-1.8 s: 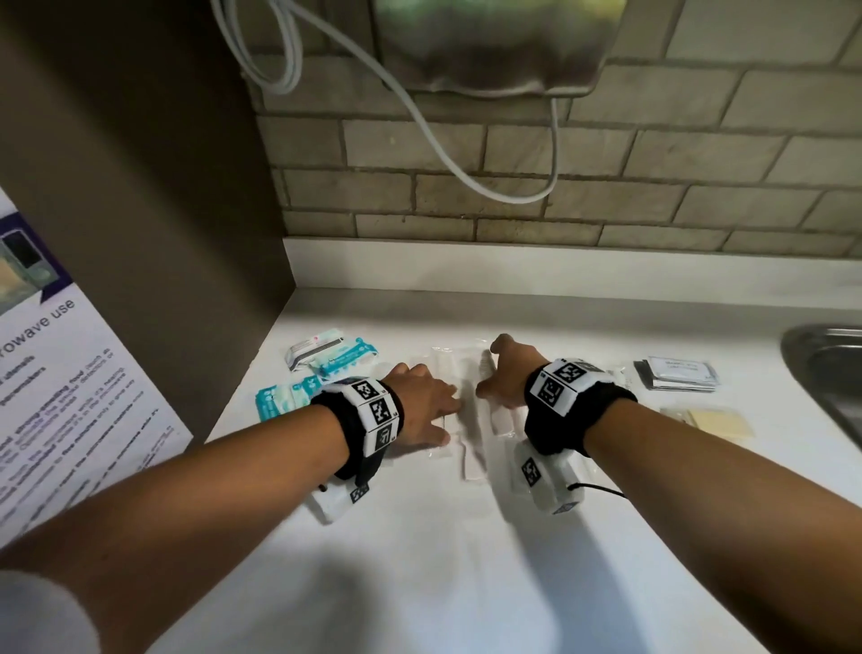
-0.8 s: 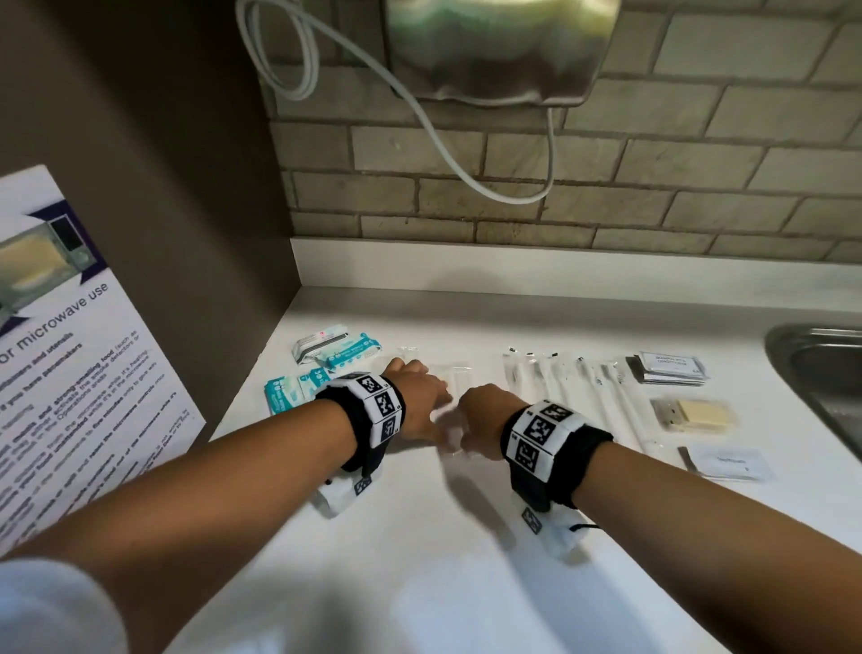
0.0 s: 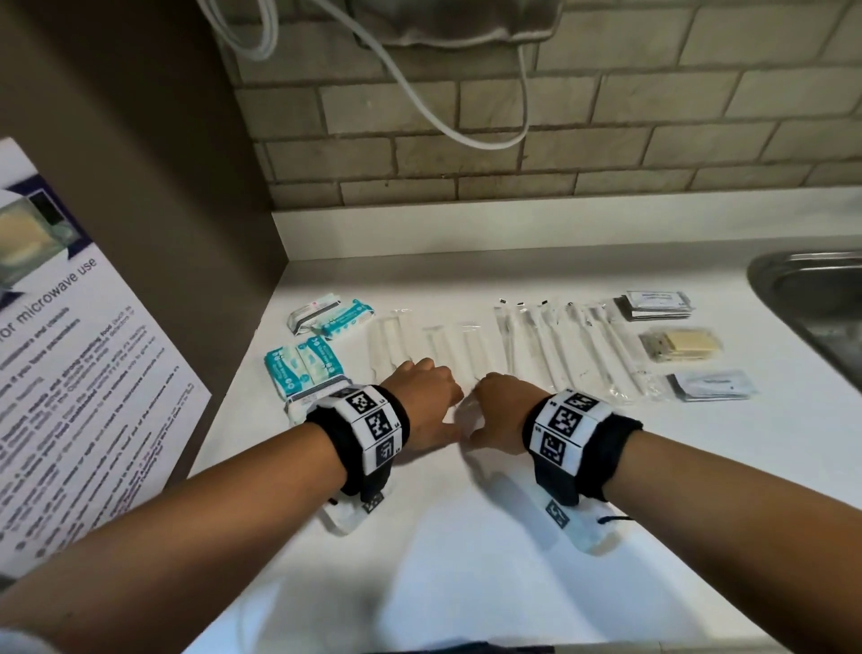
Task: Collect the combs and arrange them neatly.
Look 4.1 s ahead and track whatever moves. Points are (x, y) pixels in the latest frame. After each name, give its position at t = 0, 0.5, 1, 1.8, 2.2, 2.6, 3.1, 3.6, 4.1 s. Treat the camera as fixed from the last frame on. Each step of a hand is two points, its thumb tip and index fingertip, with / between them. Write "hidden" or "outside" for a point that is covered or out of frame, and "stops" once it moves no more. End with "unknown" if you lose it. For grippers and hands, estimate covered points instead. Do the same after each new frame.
clear-wrapped white comb: (397, 340) (397, 340) (397, 340) (414, 343) (426, 356) (431, 365) (422, 343) stops
left hand: (465, 428)/(457, 399) (468, 429)/(463, 390) (469, 435)/(463, 403) (438, 414)/(427, 380) (442, 432)/(436, 395) (442, 428)/(439, 406) (380, 395)/(377, 388) (378, 399)/(368, 395) (380, 399)/(356, 390)
right hand: (460, 443)/(470, 424) (470, 438)/(479, 412) (467, 442)/(479, 412) (452, 445)/(454, 418) (452, 446)/(457, 426) (448, 439)/(454, 416) (402, 417)/(405, 388) (396, 388)/(401, 385) (388, 400)/(400, 393)

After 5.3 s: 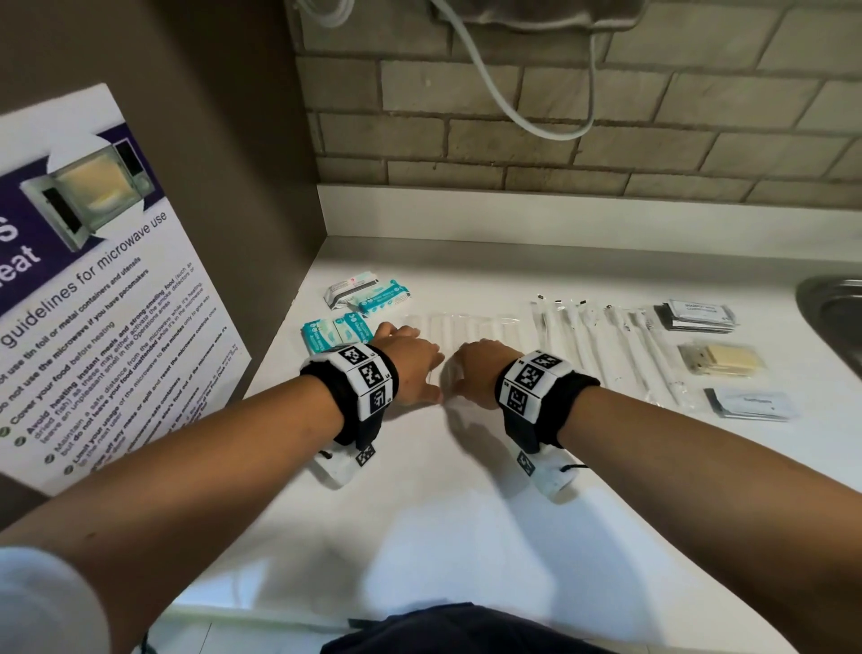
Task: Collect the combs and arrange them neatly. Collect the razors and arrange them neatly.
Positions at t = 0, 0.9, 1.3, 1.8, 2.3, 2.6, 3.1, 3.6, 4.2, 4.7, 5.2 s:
clear-wrapped white comb: (438, 344) (423, 359) stops
clear-wrapped white comb: (416, 328) (416, 359) (403, 361) stops
teal and white packet: (350, 287) (350, 287) (350, 287) (350, 287) (355, 285) (357, 267) (390, 233) (390, 252) (408, 236) (374, 258) (369, 256)
teal and white packet: (381, 297) (381, 297) (381, 297) (381, 297) (376, 302) (372, 291) (410, 270) (411, 290) (420, 274) (390, 294) (388, 296)
teal and white packet: (319, 337) (319, 337) (319, 337) (332, 324) (332, 305) (330, 288) (354, 276) (360, 301) (380, 289) (346, 328) (361, 342)
left hand: (447, 393)/(434, 366) (435, 371)/(431, 343) (345, 339)/(328, 311) (348, 347)/(326, 317) (345, 352)/(319, 319) (323, 327)/(308, 286) (352, 311)/(357, 273) (359, 305)/(359, 286) (381, 290)/(368, 265) (344, 325)/(318, 304) (350, 269)/(353, 288)
right hand: (454, 387)/(456, 388) (461, 377)/(461, 368) (410, 337)/(408, 312) (402, 310)/(369, 276) (375, 323)/(369, 283) (376, 315)/(375, 257) (395, 291)/(407, 230) (398, 311)/(409, 250) (406, 290)/(428, 236) (376, 312)/(393, 258) (374, 313)/(384, 254)

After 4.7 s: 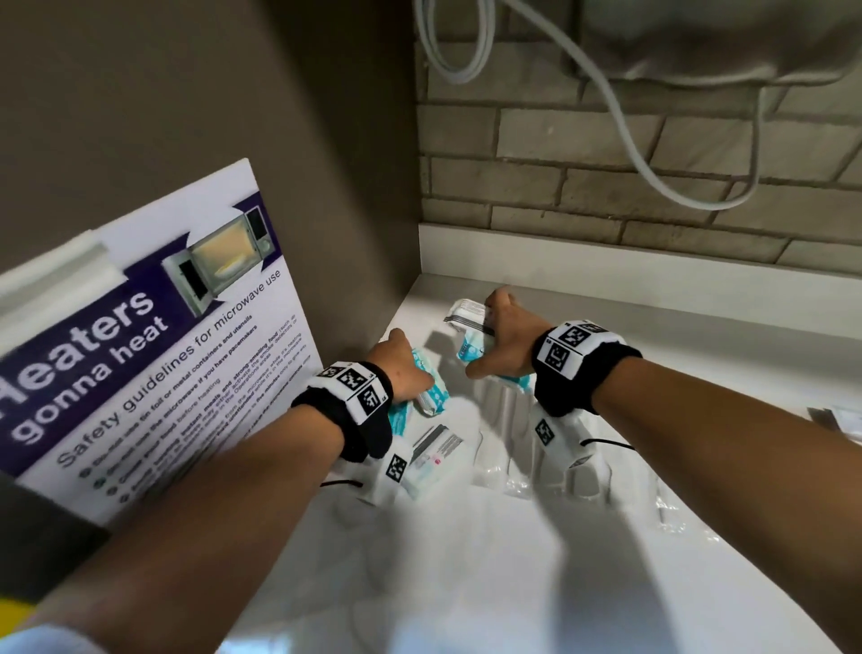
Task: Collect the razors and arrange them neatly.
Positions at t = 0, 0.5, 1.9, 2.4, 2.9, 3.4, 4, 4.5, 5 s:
teal and white packet: (469, 317) (464, 317) (447, 301) (440, 328) (447, 336) (436, 334) (440, 335) (453, 337) (453, 337)
teal and white packet: (480, 355) (478, 359) (507, 339) (460, 366) (453, 358) (455, 360) (452, 357) (443, 359) (443, 359)
teal and white packet: (428, 384) (442, 401) (442, 401) (442, 401) (442, 401) (442, 401) (442, 401) (433, 400) (434, 392)
left hand: (427, 379)/(404, 351) (442, 326)/(442, 342) (425, 289)/(420, 281) (442, 323)/(432, 330) (431, 323)/(415, 336) (445, 361)/(419, 362) (440, 361)/(426, 348) (420, 369)/(431, 361) (418, 409)/(426, 376)
right hand: (463, 373)/(487, 315) (460, 376)/(479, 312) (488, 324)/(489, 315) (443, 363)/(448, 350) (451, 345)/(451, 330) (459, 350)/(442, 331) (454, 348)/(446, 333) (446, 404)/(435, 391) (437, 438)/(435, 427)

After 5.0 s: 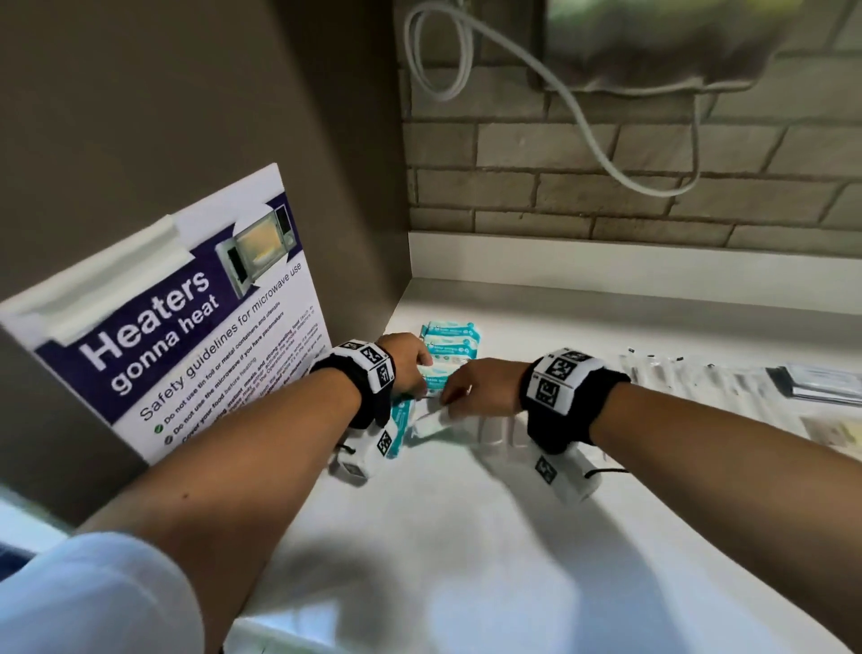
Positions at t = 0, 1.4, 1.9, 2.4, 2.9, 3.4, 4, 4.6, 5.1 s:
teal and white packet: (399, 426) (399, 426) (399, 426) (402, 416) (435, 433) stops
teal and white packet: (432, 422) (457, 398) (436, 396) (425, 396) (445, 395) (437, 402) stops
left hand: (425, 394)/(429, 365) (430, 382)/(421, 356) (418, 395)/(397, 364) (393, 449)/(380, 386) (409, 435)/(441, 412) (431, 374)/(429, 343) (437, 356)/(417, 361) (437, 354)/(418, 361) (427, 382)/(409, 377)
right hand: (446, 414)/(443, 407) (457, 369)/(483, 382) (445, 381)/(458, 383) (438, 406)/(456, 388) (455, 389)/(468, 374) (461, 344)/(456, 333) (441, 335)/(444, 325) (440, 337)/(448, 334) (441, 359)/(431, 340)

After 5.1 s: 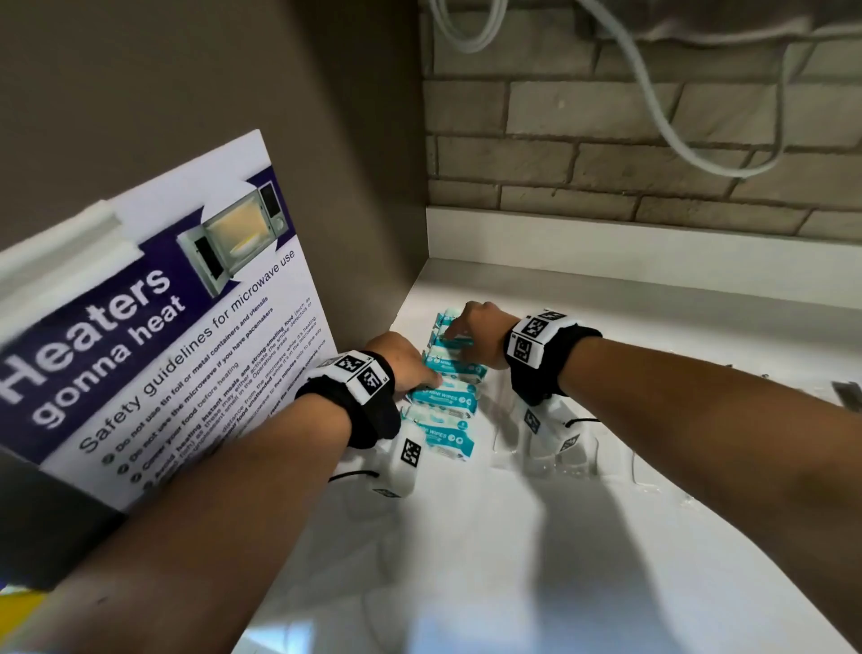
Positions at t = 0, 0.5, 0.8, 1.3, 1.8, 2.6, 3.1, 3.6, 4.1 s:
teal and white packet: (455, 367) (453, 368) (452, 368) (445, 368) (445, 368) (436, 366) (454, 367) stops
left hand: (438, 378)/(419, 371) (441, 389)/(427, 355) (438, 386)/(423, 355) (441, 380)/(424, 362) (442, 403)/(406, 403) (447, 424)/(416, 420) (447, 422)/(423, 402) (448, 424)/(422, 392) (445, 413)/(417, 394)
right hand: (455, 354)/(445, 331) (452, 352)/(442, 337) (452, 351)/(444, 338) (450, 354)/(452, 350) (441, 389)/(432, 347) (447, 387)/(448, 368) (452, 354)/(462, 340) (459, 364)/(469, 342) (435, 349)/(452, 335)

